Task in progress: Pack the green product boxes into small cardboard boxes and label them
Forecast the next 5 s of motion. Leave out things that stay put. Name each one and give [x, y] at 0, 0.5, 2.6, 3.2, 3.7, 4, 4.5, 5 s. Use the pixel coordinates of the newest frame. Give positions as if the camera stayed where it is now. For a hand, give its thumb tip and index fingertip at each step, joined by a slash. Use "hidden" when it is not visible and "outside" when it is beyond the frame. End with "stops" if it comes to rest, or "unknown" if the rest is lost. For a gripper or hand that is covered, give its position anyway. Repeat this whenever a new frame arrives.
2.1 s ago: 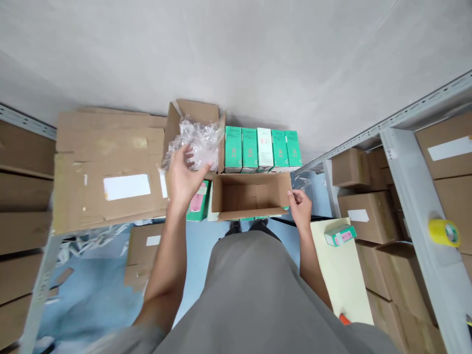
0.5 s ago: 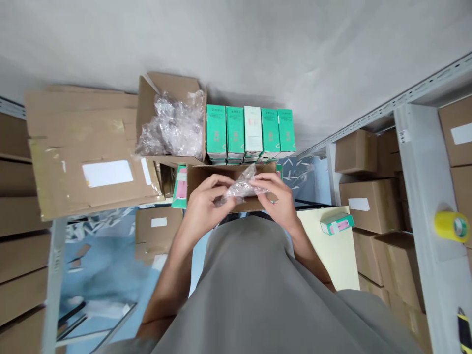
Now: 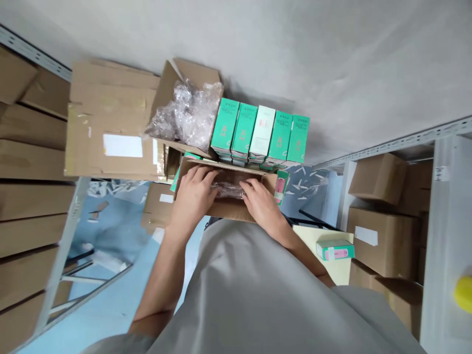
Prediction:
small brown cardboard box: [229, 191] [225, 190] [219, 190] stops
piece of clear bubble wrap: [229, 189] [218, 184] hidden hidden hidden hidden hidden hidden
piece of clear bubble wrap: hidden [173, 105] [254, 188] [227, 200] [226, 190] [223, 184] [217, 182] [223, 187]
left hand: [217, 186]/[222, 173] [169, 144]/[170, 138] [228, 186]/[224, 183] [223, 191]/[226, 188] [210, 184]/[226, 174] [220, 196]/[233, 183] [195, 190]/[201, 170] [187, 176]/[183, 177]
right hand: [245, 194]/[234, 184] [235, 192]/[233, 184] [238, 202]/[239, 190] [246, 200]/[239, 174] [244, 198]/[243, 176] [245, 189]/[246, 173] [229, 196]/[233, 198] [270, 209]/[269, 214]

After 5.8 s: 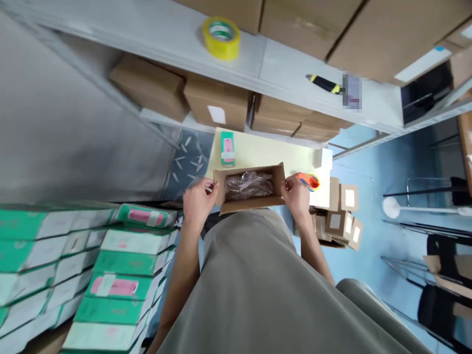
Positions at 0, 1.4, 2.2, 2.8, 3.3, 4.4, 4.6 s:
small brown cardboard box: [249, 187] [278, 163] [270, 171] [272, 169] [271, 171] outside outside
green product box: [228, 148] [228, 130] [272, 170] [267, 172] [266, 172] outside outside
piece of clear bubble wrap: [249, 184] [285, 152] [285, 152] [285, 152] [273, 156] outside outside
left hand: [217, 185]/[215, 187] [237, 154]/[226, 147] [252, 171]/[263, 161] [246, 167]/[242, 156] [242, 170]/[241, 174] outside outside
right hand: [284, 183]/[284, 185] [305, 163]/[303, 163] [289, 181]/[285, 168] [298, 173]/[300, 174] [299, 169]/[297, 173] [44, 313]/[77, 298] [34, 321]/[67, 304]

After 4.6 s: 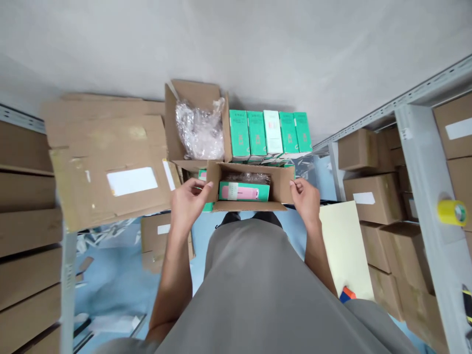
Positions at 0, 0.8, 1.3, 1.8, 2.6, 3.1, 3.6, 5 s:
piece of clear bubble wrap: [189, 124] [175, 93] [243, 168] [246, 193] [247, 186] [242, 191] [242, 191] hidden
piece of clear bubble wrap: hidden hidden hidden [205, 120] [205, 120] [205, 120] [209, 110] [250, 185]
left hand: [211, 184]/[206, 188] [186, 125]/[183, 126] [244, 173]/[225, 146] [239, 187]/[244, 170] [236, 192]/[231, 191] [204, 146]/[203, 145] [218, 107]/[210, 110] [238, 188]/[229, 181]
right hand: [291, 182]/[290, 188] [291, 181]/[291, 183] [255, 187]/[261, 159] [253, 209]/[251, 196] [270, 195]/[265, 181] [267, 188]/[264, 182] [269, 193]/[266, 183] [270, 200]/[257, 188]

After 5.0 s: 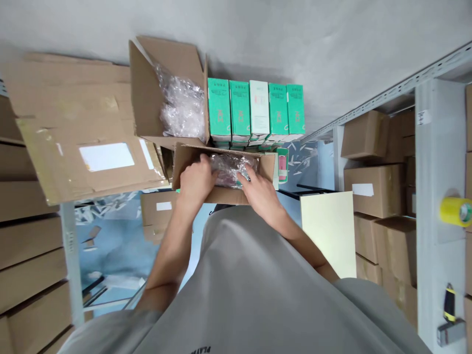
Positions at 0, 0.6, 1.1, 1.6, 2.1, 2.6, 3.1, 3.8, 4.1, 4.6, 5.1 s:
small brown cardboard box: [225, 175] [225, 175] [225, 175] [223, 175] [297, 206] [337, 244] [341, 250] stops
green product box: [235, 179] [235, 179] [235, 179] [222, 180] [286, 200] [332, 240] [341, 250] hidden hidden hidden hidden
piece of clear bubble wrap: [230, 169] [230, 170] [225, 169] [226, 167] [307, 203] [345, 245] [345, 250] hidden hidden hidden hidden
left hand: [215, 171]/[207, 163] [221, 181]/[227, 175] [215, 178]/[219, 177] [182, 164]/[174, 169] [288, 190]/[278, 188] [341, 225]/[335, 222] [348, 232]/[346, 228] [337, 234]/[344, 227] [343, 231]/[341, 230] stops
right hand: [249, 187]/[236, 173] [242, 185]/[239, 164] [245, 180]/[242, 165] [272, 181]/[269, 187] [330, 234]/[323, 236] [351, 276]/[344, 274] [360, 273]/[360, 271] [349, 266]/[346, 265] [346, 267]/[344, 264] [338, 276]/[336, 275] [331, 281]/[330, 283]

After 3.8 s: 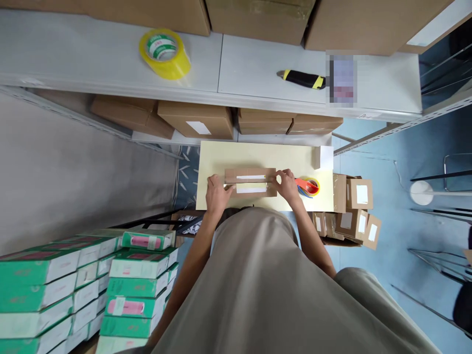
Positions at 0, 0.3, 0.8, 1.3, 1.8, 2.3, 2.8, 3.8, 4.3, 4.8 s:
small brown cardboard box: [251, 182] [250, 181] [250, 180] [251, 182] [249, 182] [244, 186] [242, 186] [238, 185] [242, 183] [244, 182]
orange and blue tape dispenser: [308, 187] [308, 187] [308, 187] [299, 181] [252, 182] [249, 183] [249, 186] [244, 187] stops
left hand: [232, 186]/[224, 177] [228, 179]/[229, 179] [227, 179]/[228, 178] [228, 179]/[228, 179] [228, 180]/[230, 180] [231, 179]/[237, 185] unknown
right hand: [272, 177]/[272, 178] [274, 179]/[272, 180] [288, 184]/[290, 182] [297, 187]/[301, 186] [254, 191]/[263, 185] [250, 192]/[259, 185] [249, 194]/[258, 187] [242, 193]/[260, 191] [238, 192]/[256, 191] [237, 194]/[254, 193]

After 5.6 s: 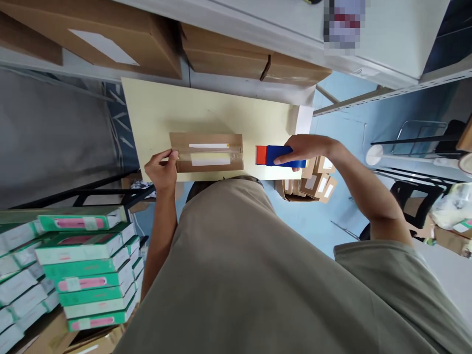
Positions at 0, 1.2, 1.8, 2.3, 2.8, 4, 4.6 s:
small brown cardboard box: [207, 152] [208, 153] [211, 150] [208, 132] [205, 139] stops
orange and blue tape dispenser: [280, 156] [271, 155] [270, 156] [270, 156] [270, 156] [270, 156] [265, 155]
left hand: [173, 152]/[170, 149] [174, 155]/[172, 151] [193, 151]/[183, 156] [176, 155]/[177, 146] unknown
right hand: [272, 165]/[288, 167] [263, 159]/[266, 153] [237, 148]/[239, 147] [237, 153]/[243, 148] [227, 166]/[235, 157] [244, 178]/[240, 174] [261, 165]/[265, 160]

